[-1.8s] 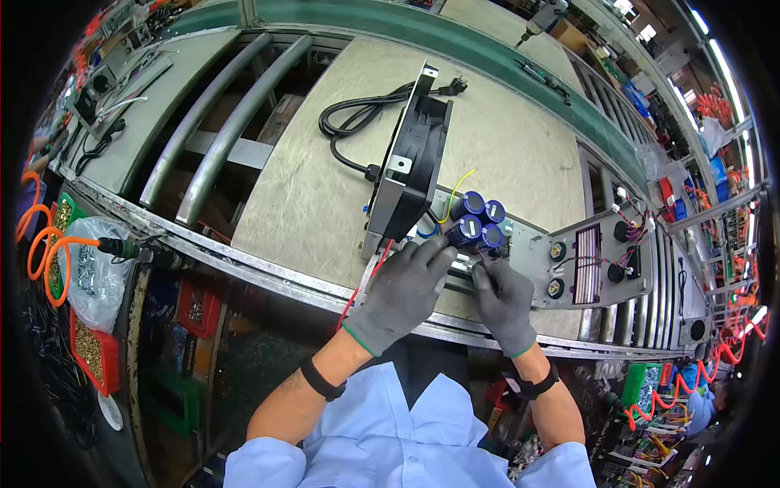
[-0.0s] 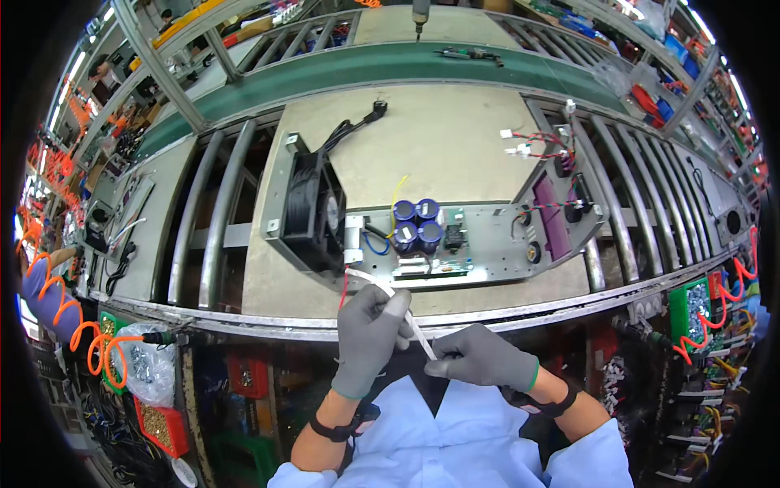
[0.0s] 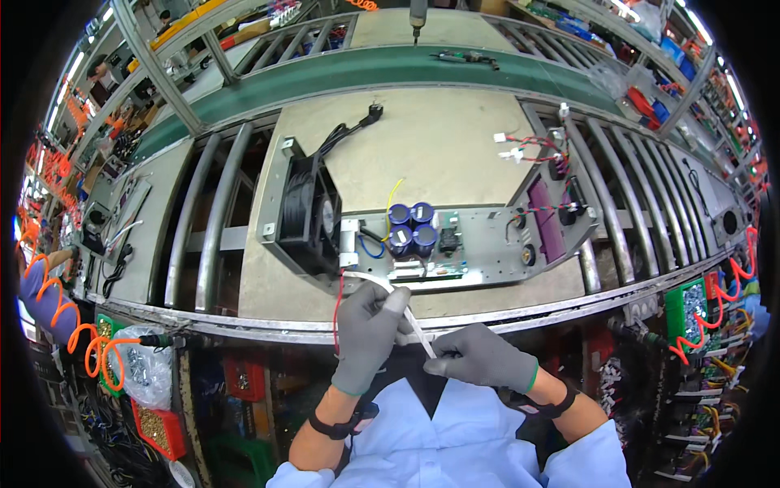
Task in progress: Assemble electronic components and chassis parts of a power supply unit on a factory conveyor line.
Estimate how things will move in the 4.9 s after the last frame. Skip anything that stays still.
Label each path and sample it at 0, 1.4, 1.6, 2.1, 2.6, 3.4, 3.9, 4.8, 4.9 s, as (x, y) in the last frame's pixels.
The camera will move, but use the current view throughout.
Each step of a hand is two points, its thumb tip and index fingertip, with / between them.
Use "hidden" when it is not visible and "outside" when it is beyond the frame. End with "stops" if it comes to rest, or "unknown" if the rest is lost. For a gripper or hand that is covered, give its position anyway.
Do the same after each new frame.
white sleeved wire: (394, 295) (405, 230) (389, 264) (406, 239) stops
red wire: (338, 307) (338, 307) (338, 307) (343, 308) (375, 321) (441, 249) (444, 253) (422, 259) (422, 259)
left hand: (399, 290)/(397, 303) (389, 261)/(367, 224) (364, 309)/(350, 273) (353, 337)/(345, 336) (390, 329)/(385, 332) (393, 252)/(389, 223) (404, 252)/(399, 222) (379, 251)/(374, 227) (378, 251)/(373, 227)
right hand: (431, 367)/(439, 363) (437, 268)/(438, 258) (446, 279)/(435, 263) (442, 289)/(435, 268) (419, 352)/(426, 328) (483, 241)/(483, 234) (484, 239)/(487, 233) (467, 246)/(471, 243) (468, 246)/(472, 242)

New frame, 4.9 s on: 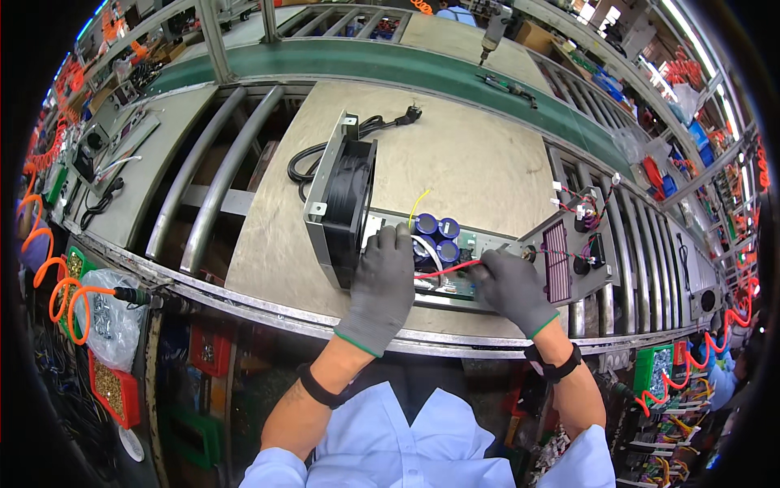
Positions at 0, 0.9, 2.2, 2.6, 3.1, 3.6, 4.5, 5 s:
red wire: (439, 273) (439, 284) (433, 244) (440, 262) stops
black sleeved cable with white connectors: hidden hidden hidden hidden hidden (572, 429) (685, 371) (545, 150)
left hand: (398, 255)/(399, 230) (394, 257)/(397, 230) (404, 249)/(405, 233) (387, 254)/(386, 223) (356, 212)/(363, 204) (385, 251)/(387, 224) (422, 321)/(427, 299) (424, 324)/(429, 302)
right hand: (481, 270)/(485, 267) (477, 273)/(475, 264) (463, 253)/(464, 260) (481, 384)/(482, 377) (565, 415)/(566, 420) (575, 430)/(572, 430) (684, 370)/(690, 353) (480, 211)/(479, 204)

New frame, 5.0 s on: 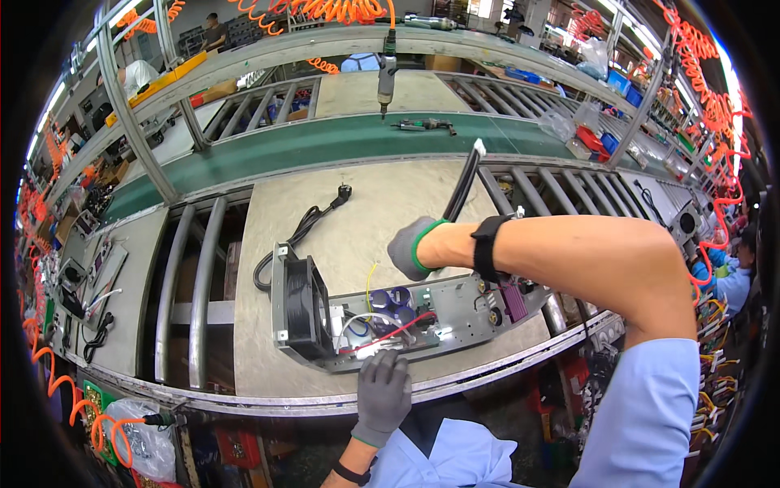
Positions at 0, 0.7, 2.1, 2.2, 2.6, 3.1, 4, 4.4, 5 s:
black sleeved cable with white connectors: (462, 189) (492, 238) (572, 303) (573, 304) (570, 301) (563, 291) (483, 331) (488, 335) (473, 347)
right hand: (420, 268)/(419, 261) (412, 302)/(423, 299) (419, 299)/(427, 303) (417, 297)/(425, 303) (415, 298)/(425, 305) (409, 295)/(425, 299) (366, 292)/(367, 281) (356, 307)/(357, 297) (354, 304)/(351, 298)

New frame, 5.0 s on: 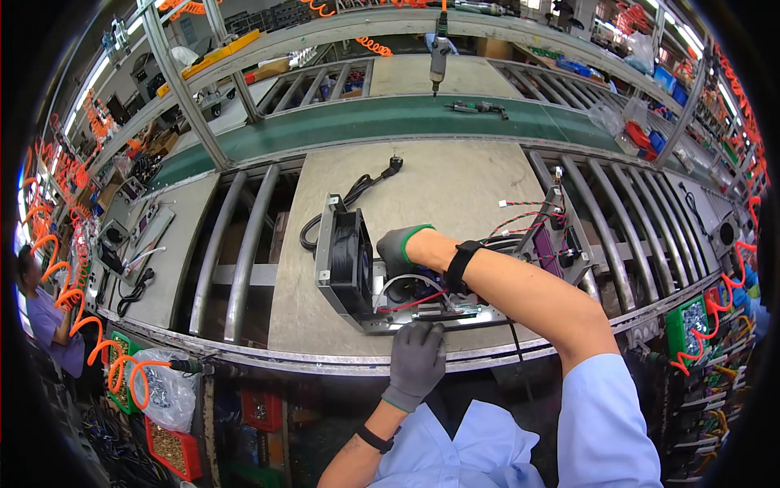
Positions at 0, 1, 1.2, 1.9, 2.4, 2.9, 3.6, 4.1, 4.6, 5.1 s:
black sleeved cable with white connectors: (511, 326) (502, 238) stops
green circuit board assembly: hidden hidden hidden hidden hidden hidden hidden outside (609, 347) (532, 330)
left hand: (439, 343)/(441, 325) (437, 346)/(440, 328) (425, 343)/(401, 311) (416, 271)/(397, 253) (458, 251)/(447, 228) (465, 251)/(463, 254) (531, 398)/(526, 395) outside/(608, 468) (595, 414)/(563, 338) (517, 397)/(534, 390)
right hand: (398, 270)/(396, 264) (443, 267)/(438, 253) (488, 352)/(483, 340) (569, 401)/(569, 395) unknown

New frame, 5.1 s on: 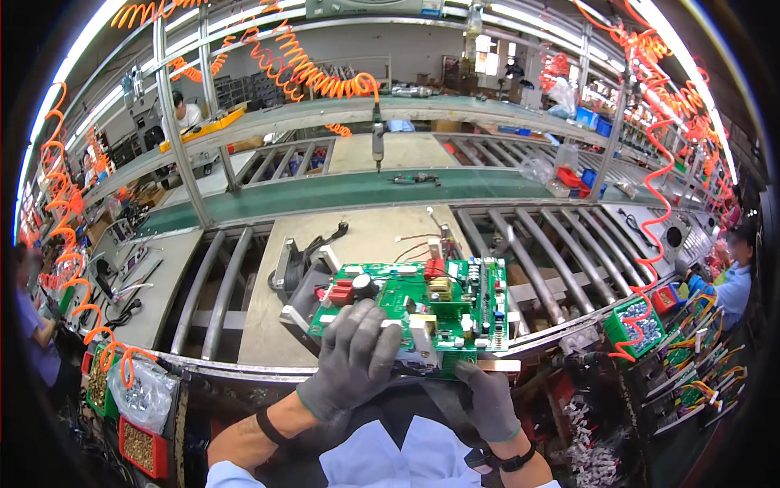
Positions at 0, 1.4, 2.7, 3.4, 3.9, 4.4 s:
green circuit board assembly: (412, 307) (435, 301) (276, 260) (347, 244) (367, 259) (387, 265)
left hand: (401, 348)/(394, 323) (358, 362)/(384, 360) (221, 335)/(259, 296) (288, 284)/(319, 266) (305, 283)/(334, 274) (349, 280)/(355, 279)
right hand: (462, 364)/(449, 345) (483, 360)/(480, 327) (439, 263)/(442, 216) (467, 223)/(450, 227) (475, 222)/(456, 234) (474, 223)/(458, 233)

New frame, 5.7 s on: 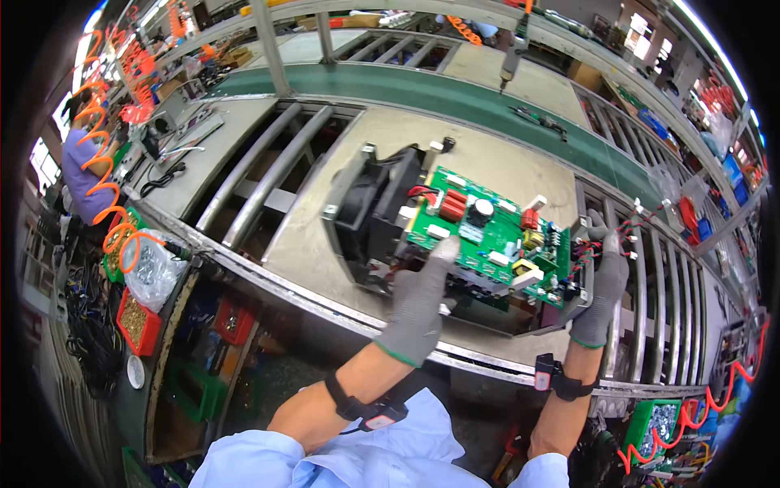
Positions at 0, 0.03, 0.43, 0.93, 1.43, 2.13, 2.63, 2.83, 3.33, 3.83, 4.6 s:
green circuit board assembly: (487, 234) (489, 231) (499, 221) (495, 232) (507, 236) (498, 258) (510, 255) (518, 255) stops
grey metal chassis with fan: (469, 299) (469, 299) (469, 299) (469, 299) (469, 299) (469, 299) (469, 299) (469, 299) (469, 299) (469, 299) (485, 309)
left hand: (450, 238)/(441, 254) (451, 237)/(441, 256) (478, 248)/(469, 262) (517, 289)/(482, 271) (528, 293)/(488, 274) (491, 298)/(479, 295) (471, 312)/(467, 297) (479, 285)/(479, 296) (479, 275)/(487, 286) (437, 290)/(457, 284) (383, 295)/(375, 284)
right hand: (610, 231)/(590, 227) (610, 229)/(592, 224) (514, 266)/(554, 176) (462, 278)/(468, 169) (483, 275)/(478, 180) (473, 278)/(467, 195) (450, 270)/(470, 184) (495, 303)/(512, 258) (495, 324)/(510, 295) (457, 357)/(466, 334) (550, 342)/(566, 329)

